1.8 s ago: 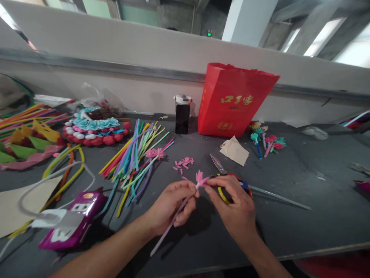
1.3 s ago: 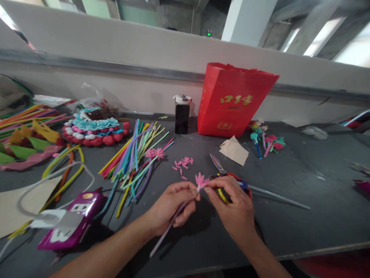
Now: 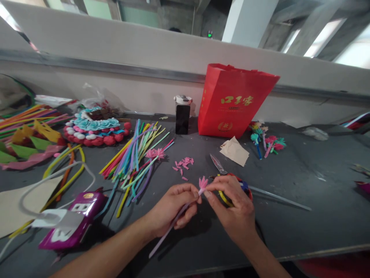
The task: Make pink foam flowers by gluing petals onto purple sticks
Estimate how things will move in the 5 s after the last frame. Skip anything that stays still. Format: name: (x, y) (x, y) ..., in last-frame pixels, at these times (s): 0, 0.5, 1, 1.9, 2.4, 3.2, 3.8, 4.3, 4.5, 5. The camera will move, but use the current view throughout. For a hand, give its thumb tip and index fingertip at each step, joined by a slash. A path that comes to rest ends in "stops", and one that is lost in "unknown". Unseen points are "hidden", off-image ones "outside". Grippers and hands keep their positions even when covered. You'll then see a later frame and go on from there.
pink foam flower on purple stick: (180, 212) (180, 212) (181, 213) (181, 215) (181, 215) (181, 214) (181, 215) (186, 203) (191, 196) (202, 208)
left hand: (198, 195)/(199, 202) (198, 193)/(199, 201) (199, 195)/(199, 201) (201, 198)/(201, 203) (199, 198)/(201, 204) (200, 197)/(201, 203) (202, 197)/(200, 204) (196, 187)/(197, 191) (195, 182)/(195, 184) (212, 188)/(208, 188)
right hand: (210, 190)/(208, 193) (210, 190)/(210, 192) (210, 191)/(209, 192) (211, 192)/(208, 195) (210, 192)/(207, 194) (210, 189)/(211, 194) (209, 189)/(209, 194) (220, 188)/(217, 177) (212, 197)/(206, 189) (218, 198)/(215, 208)

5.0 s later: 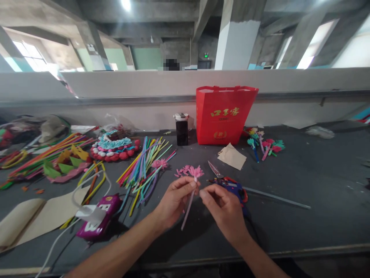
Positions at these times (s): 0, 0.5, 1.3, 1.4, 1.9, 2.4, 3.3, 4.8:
pink foam flower on purple stick: (190, 199) (184, 204) (179, 202) stops
blue hot glue gun: (236, 190) (236, 190) (234, 191) (234, 191) (235, 191) (246, 187) (218, 190) (225, 181)
left hand: (197, 184)/(196, 185) (192, 187)/(192, 190) (185, 182)/(185, 187) (185, 182)/(185, 187) (184, 182)/(184, 188) (184, 181)/(185, 186) stops
right hand: (202, 192)/(202, 201) (208, 183)/(207, 183) (237, 196)/(244, 202) (234, 198)/(242, 202) (238, 197)/(242, 201) (249, 186)/(240, 183) (214, 203)/(214, 198) (226, 186)/(224, 188)

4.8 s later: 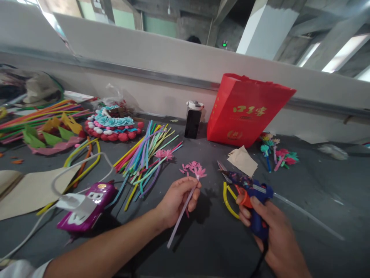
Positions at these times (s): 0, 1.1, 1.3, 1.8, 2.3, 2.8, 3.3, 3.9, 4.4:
pink foam flower on purple stick: (186, 204) (183, 198) (182, 199) (180, 192) (178, 185) (185, 195) (192, 204) (192, 209) (190, 211)
blue hot glue gun: (254, 195) (256, 204) (255, 204) (251, 206) (255, 194) stops
small pink foam petal: hidden hidden hidden hidden hidden hidden (242, 192) (214, 191) (214, 190)
left hand: (198, 182)/(198, 187) (198, 183)/(195, 182) (197, 184)/(196, 182) (189, 173)/(189, 177) (186, 167)/(187, 171) (197, 176)/(197, 181) (204, 185)/(204, 192) (207, 188)/(208, 197) (208, 191)/(208, 200)
right hand: (250, 198)/(242, 199) (246, 195)/(250, 212) (247, 194)/(253, 216) (240, 193)/(238, 193) (195, 181)/(191, 184) (251, 183)/(248, 179) (245, 187)/(240, 184) (224, 192)/(224, 183) (222, 194)/(222, 188)

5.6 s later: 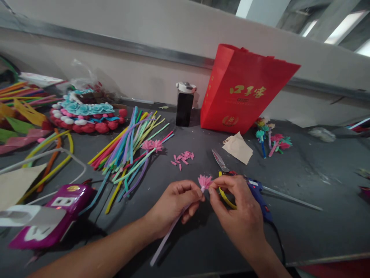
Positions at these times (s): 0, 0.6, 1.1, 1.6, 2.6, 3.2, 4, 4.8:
pink foam flower on purple stick: (181, 215) (180, 213) (180, 214) (180, 214) (180, 214) (172, 197) (163, 185) (172, 202)
left hand: (204, 192)/(203, 200) (201, 188)/(201, 199) (202, 189)/(202, 200) (202, 192)/(203, 201) (202, 192)/(203, 201) (186, 171)/(188, 178) (173, 162)/(174, 167) (189, 174)/(189, 182)
right hand: (216, 188)/(215, 186) (219, 186)/(220, 182) (213, 188)/(208, 185) (215, 186)/(212, 188) (214, 187)/(212, 190) (212, 190)/(210, 185) (181, 195)/(179, 187) (201, 187)/(202, 193)

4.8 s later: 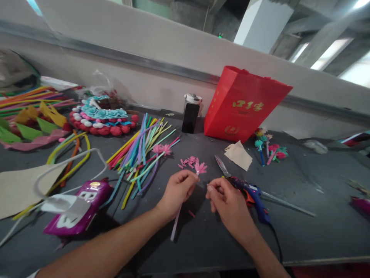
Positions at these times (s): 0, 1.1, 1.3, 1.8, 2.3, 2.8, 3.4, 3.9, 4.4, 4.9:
pink foam flower on purple stick: (184, 199) (192, 208) (192, 209) (191, 209) (191, 210) (188, 208) (187, 206) (186, 199) (182, 194) (179, 193)
blue hot glue gun: (252, 193) (252, 193) (252, 193) (252, 193) (252, 193) (252, 193) (252, 193) (253, 192) (250, 193) (266, 192)
left hand: (199, 175)/(198, 183) (210, 191)/(208, 197) (210, 191)/(208, 198) (212, 193)/(208, 199) (212, 195)/(207, 200) (206, 187)/(206, 194) (207, 185)/(205, 191) (203, 179)/(199, 182) (197, 172)/(191, 175) (194, 174)/(190, 175)
right hand: (210, 187)/(210, 193) (223, 189)/(221, 189) (222, 189)/(221, 190) (222, 190)/(222, 191) (223, 190)/(222, 192) (225, 187)/(227, 183) (226, 188)/(225, 187) (249, 192)/(252, 185) (251, 198)/(257, 199) (265, 201)/(261, 197)

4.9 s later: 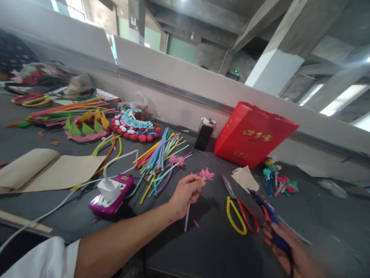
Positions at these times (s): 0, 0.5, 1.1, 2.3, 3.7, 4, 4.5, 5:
pink foam flower on purple stick: (191, 198) (192, 199) (194, 200) (195, 203) (193, 202) (193, 197) (190, 189) (191, 184)
blue hot glue gun: (272, 218) (282, 213) (243, 203) (232, 205) (242, 204) (254, 207) (265, 214) (260, 212)
left hand: (206, 183)/(203, 184) (205, 182)/(205, 186) (205, 182)/(203, 185) (206, 185)/(204, 187) (205, 184)/(205, 186) (203, 180)/(202, 182) (199, 176)/(199, 177) (200, 174)/(199, 175)
right hand: (270, 226)/(267, 223) (273, 215)/(271, 205) (230, 211)/(227, 206) (221, 213)/(228, 203) (233, 208)/(229, 210) (248, 209)/(243, 209) (261, 209)/(257, 221) (256, 217)/(249, 218)

